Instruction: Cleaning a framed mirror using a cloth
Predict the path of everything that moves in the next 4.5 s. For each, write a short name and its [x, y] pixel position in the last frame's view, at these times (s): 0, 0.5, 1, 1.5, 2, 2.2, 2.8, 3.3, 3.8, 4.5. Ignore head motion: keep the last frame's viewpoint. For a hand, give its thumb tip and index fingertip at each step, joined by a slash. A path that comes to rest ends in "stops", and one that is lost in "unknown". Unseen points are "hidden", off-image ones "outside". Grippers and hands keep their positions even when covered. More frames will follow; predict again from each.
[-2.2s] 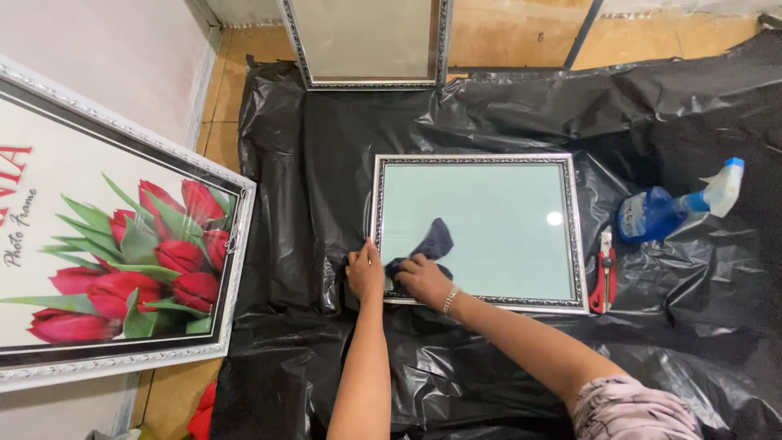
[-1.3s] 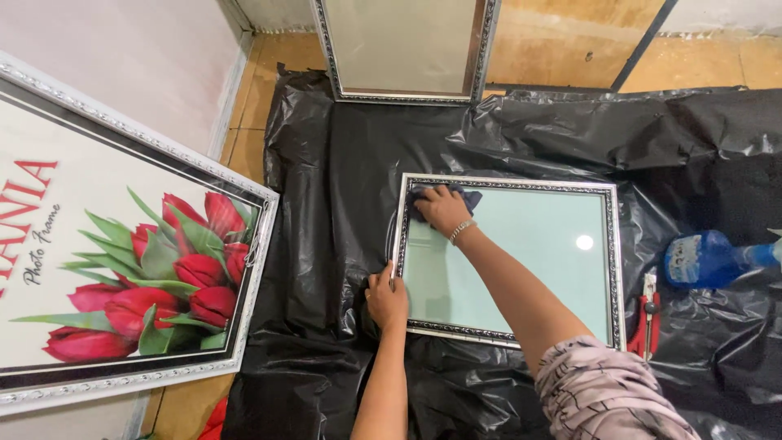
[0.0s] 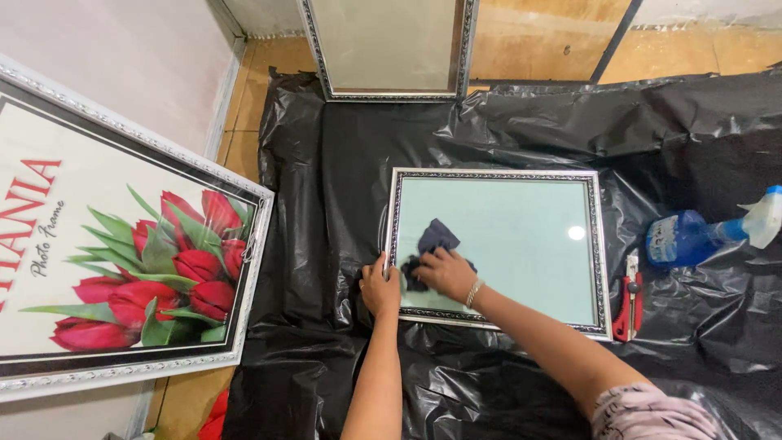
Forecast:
dark blue cloth: [433, 248] [461, 189] [454, 237] [462, 258] [479, 192] [477, 204] [498, 298] [499, 215] [502, 205] [532, 292]
right hand: [421, 275]/[421, 273] [454, 195]/[445, 187] [447, 262]/[437, 255] [462, 273]/[452, 266] [472, 193]/[467, 186] [471, 205]/[468, 201] [490, 305]/[489, 302] [495, 216]/[489, 208] [499, 211]/[487, 204] [524, 300]/[514, 302]

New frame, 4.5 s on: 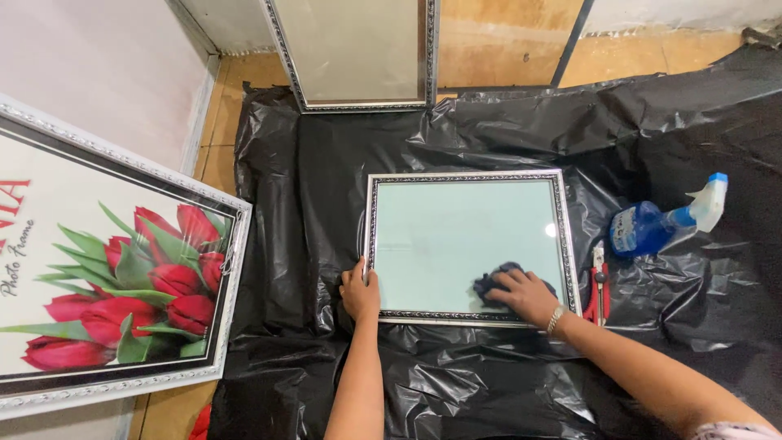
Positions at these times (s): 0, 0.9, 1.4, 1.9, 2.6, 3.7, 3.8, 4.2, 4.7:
dark blue cloth: [505, 284] [492, 205] [518, 295] [509, 211] [517, 227] [536, 194] [539, 189] [538, 202] [549, 295]
right hand: [497, 292]/[489, 295] [493, 209]/[486, 204] [525, 305]/[516, 303] [515, 215]/[509, 208] [524, 230]/[517, 225] [539, 194]/[537, 193] [537, 186]/[538, 186] [541, 207]/[544, 198] [559, 301]/[551, 291]

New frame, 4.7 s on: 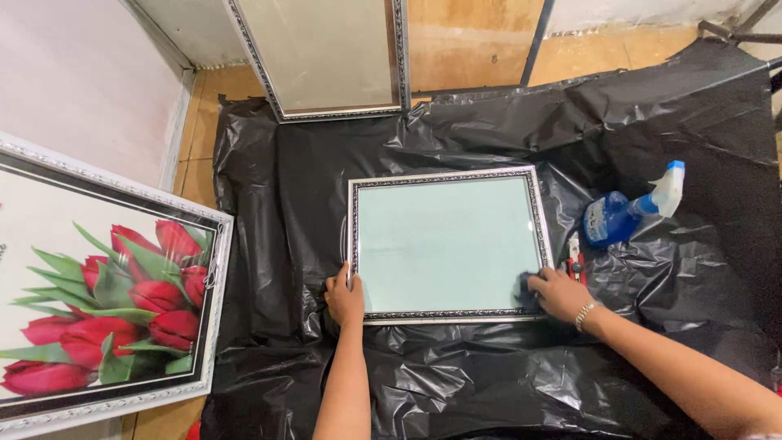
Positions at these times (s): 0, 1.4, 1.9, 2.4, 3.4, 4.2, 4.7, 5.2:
dark blue cloth: [530, 291] [386, 288] [486, 283] [521, 278] [380, 275] [527, 257] [412, 254] [398, 253]
left hand: [355, 277]/[349, 265] [338, 266]/[348, 261] [342, 268]/[346, 262] [342, 270]/[345, 262] [348, 269]/[346, 265] [358, 276]/[349, 267] stops
right hand: [540, 296]/[533, 287] [370, 295]/[366, 294] [491, 289]/[479, 282] [530, 283]/[522, 276] [376, 282]/[373, 280] [529, 268]/[528, 257] [410, 269]/[408, 256] [392, 265]/[385, 259]

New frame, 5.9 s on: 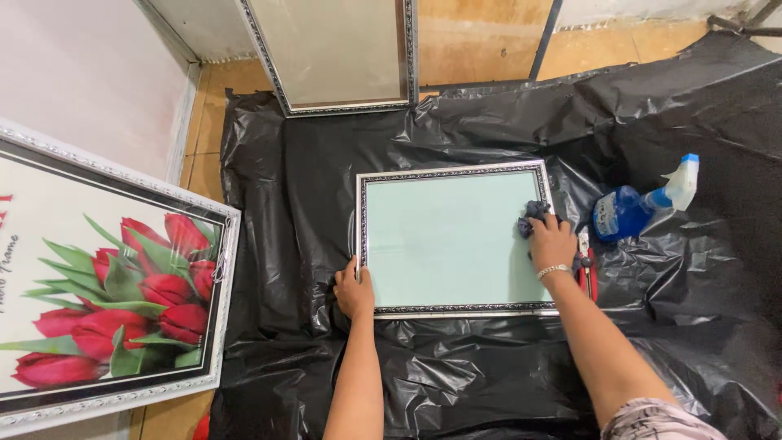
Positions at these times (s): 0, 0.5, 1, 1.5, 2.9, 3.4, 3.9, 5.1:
dark blue cloth: [535, 220] [438, 219] [400, 227] [531, 205] [451, 200] [531, 180] [496, 180] [380, 257]
right hand: [534, 233]/[530, 220] [430, 236]/[430, 219] [395, 241]/[388, 232] [529, 220]/[526, 203] [456, 218]/[443, 204] [528, 194]/[524, 183] [489, 193]/[495, 184] [385, 276]/[376, 264]

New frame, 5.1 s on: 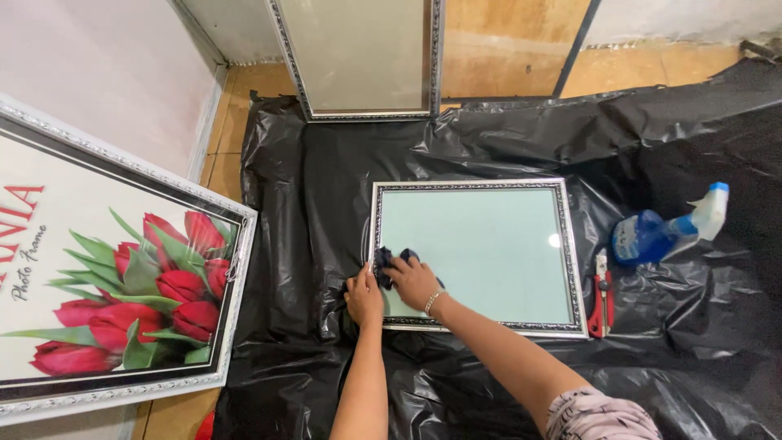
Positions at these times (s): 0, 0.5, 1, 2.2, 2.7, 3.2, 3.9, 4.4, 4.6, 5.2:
dark blue cloth: [392, 264] [402, 299] [524, 302] [540, 210] [533, 201] [435, 197] [444, 214] [548, 224] [506, 225] [419, 247]
right hand: [396, 284]/[388, 271] [405, 314]/[403, 310] [537, 315]/[528, 312] [548, 226]/[544, 214] [535, 202]/[541, 195] [432, 208]/[436, 194] [448, 227]/[441, 218] [542, 240]/[550, 231] [497, 241]/[504, 230] [421, 265]/[409, 251]

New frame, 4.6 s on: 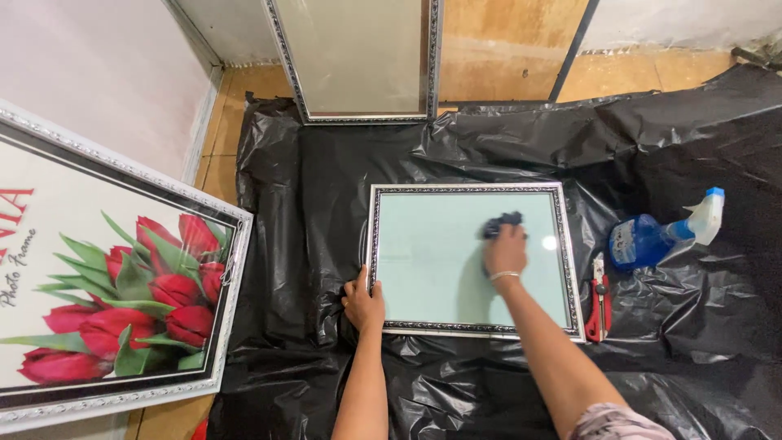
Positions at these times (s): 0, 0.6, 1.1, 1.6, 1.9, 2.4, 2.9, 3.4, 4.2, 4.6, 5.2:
dark blue cloth: [502, 227] [415, 249] [549, 256] [547, 259] [547, 262] [546, 257] [418, 258] [464, 259] [466, 266] [415, 267] [560, 268]
left hand: [378, 283]/[365, 267] [375, 283]/[364, 268] [368, 277]/[351, 271] [312, 294]/[316, 297] [295, 300]/[299, 303] [374, 285]/[364, 272] [374, 299]/[366, 281] [373, 300]/[363, 291] [374, 295]/[363, 297] stops
right hand: [494, 243]/[501, 232] [418, 267]/[405, 253] [548, 278]/[545, 258] [545, 281]/[542, 259] [546, 287]/[542, 262] [538, 275]/[543, 258] [405, 275]/[401, 252] [466, 277]/[451, 265] [449, 284]/[450, 263] [408, 288]/[394, 275] [561, 287]/[552, 277]

